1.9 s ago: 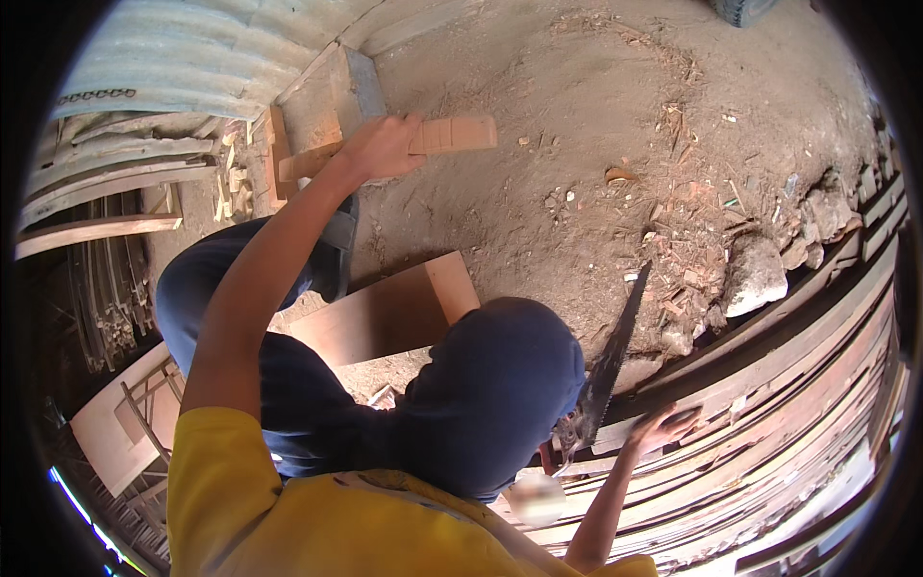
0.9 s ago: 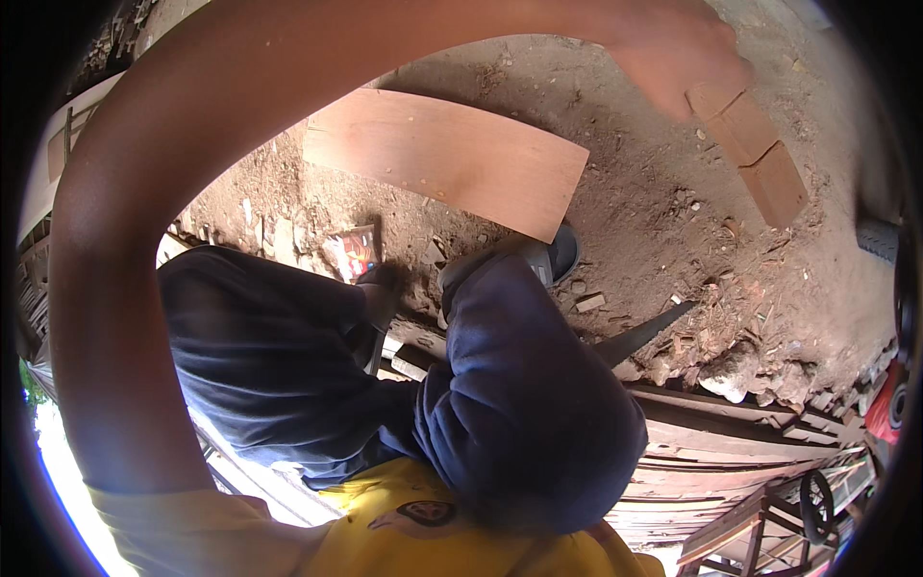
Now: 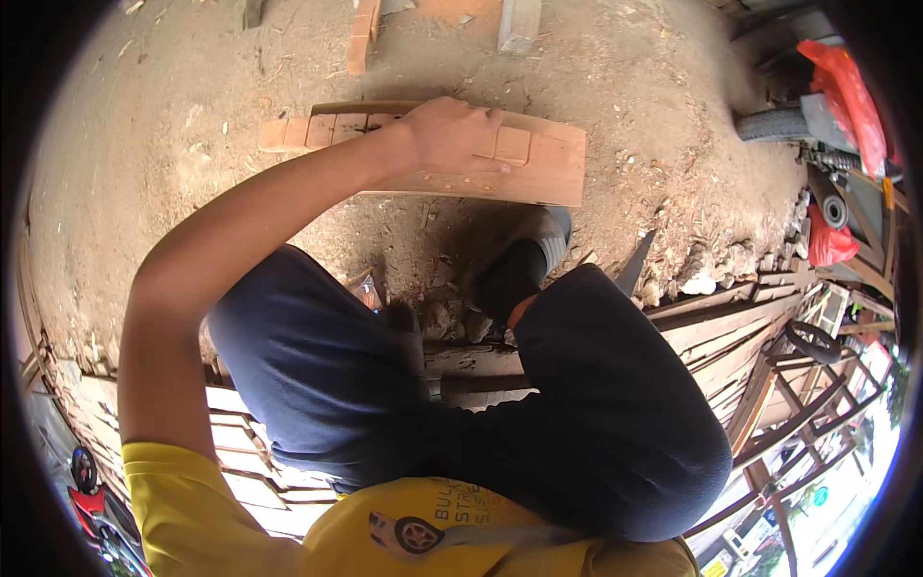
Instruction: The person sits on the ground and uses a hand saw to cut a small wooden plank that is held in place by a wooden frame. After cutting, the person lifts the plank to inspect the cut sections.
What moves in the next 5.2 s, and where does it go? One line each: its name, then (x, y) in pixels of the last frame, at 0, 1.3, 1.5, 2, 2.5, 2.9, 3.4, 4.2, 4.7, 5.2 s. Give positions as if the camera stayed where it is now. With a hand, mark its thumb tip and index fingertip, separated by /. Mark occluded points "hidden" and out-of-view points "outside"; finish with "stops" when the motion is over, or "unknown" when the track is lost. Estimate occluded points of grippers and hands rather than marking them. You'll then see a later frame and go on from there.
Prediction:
small wooden plank with saw cuts: (397, 134) (467, 148) (466, 147) (456, 142) (448, 137) (452, 140) (456, 144) (452, 145) (456, 134) (455, 130)
left hand: (503, 167)/(480, 114) (476, 168)/(480, 106) (470, 165)/(480, 104) (452, 160)/(471, 104) (442, 154)/(461, 101) (450, 158)/(466, 102) (450, 161)/(472, 103) (449, 160)/(469, 104) (466, 155)/(480, 102) (464, 154)/(478, 102)
right hand: (641, 340)/(644, 344) (555, 418)/(547, 416) (548, 413)/(538, 411) (405, 404)/(391, 404) (474, 424)/(466, 428) (562, 398)/(546, 403) (536, 388)/(528, 403) unknown

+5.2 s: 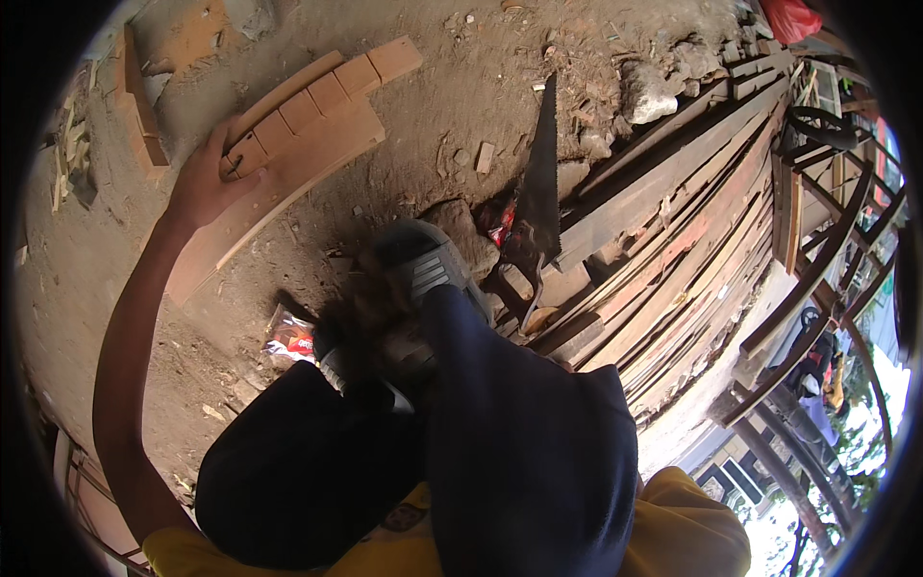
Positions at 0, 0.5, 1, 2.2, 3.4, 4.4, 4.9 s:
small wooden plank with saw cuts: (242, 156) (260, 135) (258, 127) (260, 138) (347, 135) (346, 165) (350, 164)
low wooden bench frame: (263, 166) (255, 180) (257, 179) (257, 172) (323, 185) (320, 200) (320, 200)
left hand: (258, 173)/(239, 117) (263, 160)/(241, 102) (269, 178)/(261, 98) (169, 258)/(185, 253) (223, 430)/(170, 375) (336, 253)/(303, 197) (433, 484)/(363, 509)

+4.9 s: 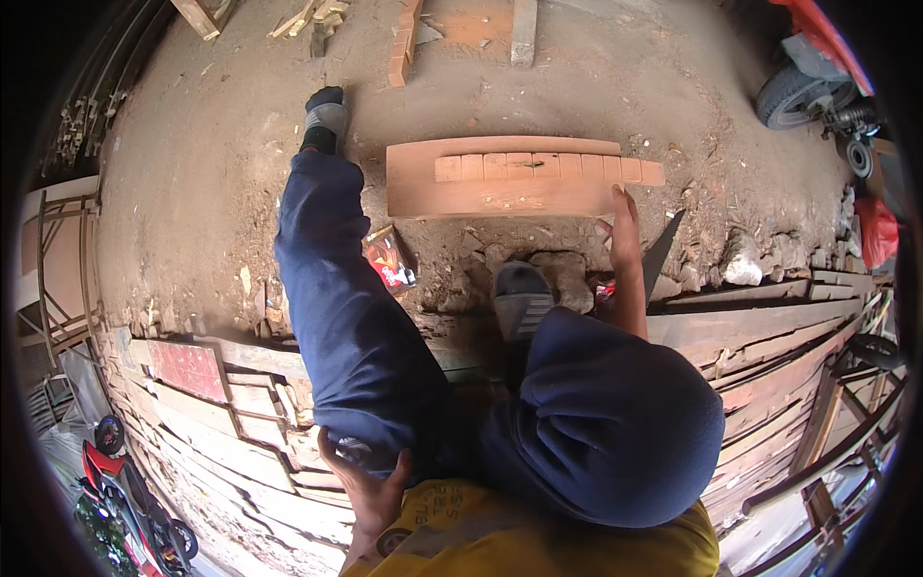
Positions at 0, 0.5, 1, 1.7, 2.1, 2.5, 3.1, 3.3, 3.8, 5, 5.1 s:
small wooden plank with saw cuts: (542, 167) (542, 167) (542, 167) (542, 167) (542, 167) (542, 167) (538, 166) (543, 169) (535, 165) (525, 177) (518, 177)
left hand: (412, 458)/(323, 430) (382, 449)/(315, 426) (363, 491)/(362, 483) (352, 468)/(349, 462) (351, 463)/(345, 457) (348, 477)/(340, 472) (360, 493)/(353, 485) (345, 474)/(350, 479) (383, 432)/(334, 416) (355, 445)/(340, 434) (364, 458)/(351, 447)
right hand: (618, 188)/(620, 188) (606, 194)/(611, 187) (606, 196)/(608, 188) (615, 198)/(613, 192) (620, 198)/(617, 196) (616, 203)/(641, 190) (563, 167)/(584, 151) (573, 170)/(592, 153) (570, 172)/(585, 149) (564, 182)/(581, 155) (562, 181)/(578, 155)

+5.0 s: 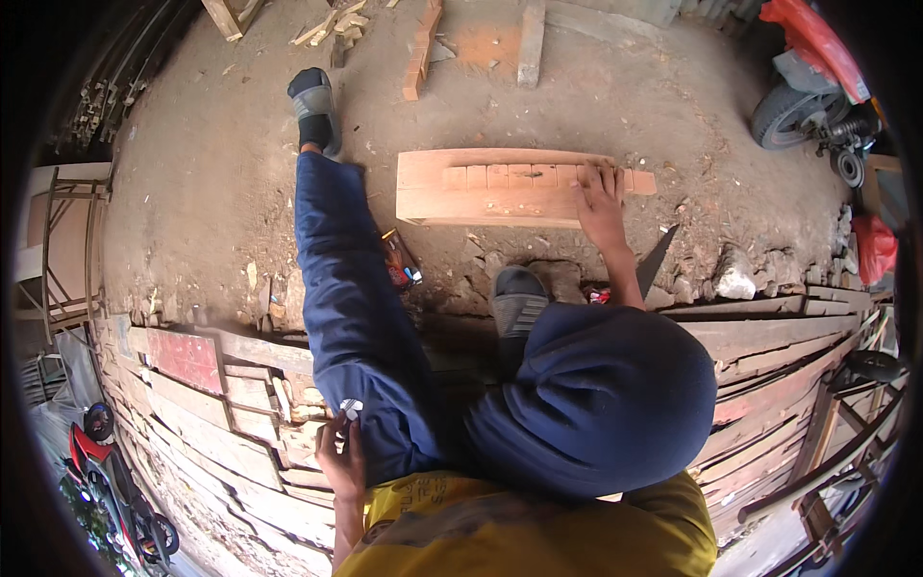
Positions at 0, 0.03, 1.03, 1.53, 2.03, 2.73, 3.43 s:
left hand: (355, 420)/(341, 407) (362, 434)/(350, 421) (347, 204)/(344, 191) (497, 163)/(512, 147) (358, 213)/(357, 223) (463, 343)/(492, 341) (514, 215)/(562, 203)
right hand: (582, 185)/(599, 162) (580, 185)/(597, 162) (656, 176)/(677, 163) (646, 196)/(655, 194) (640, 202)/(635, 203) stops

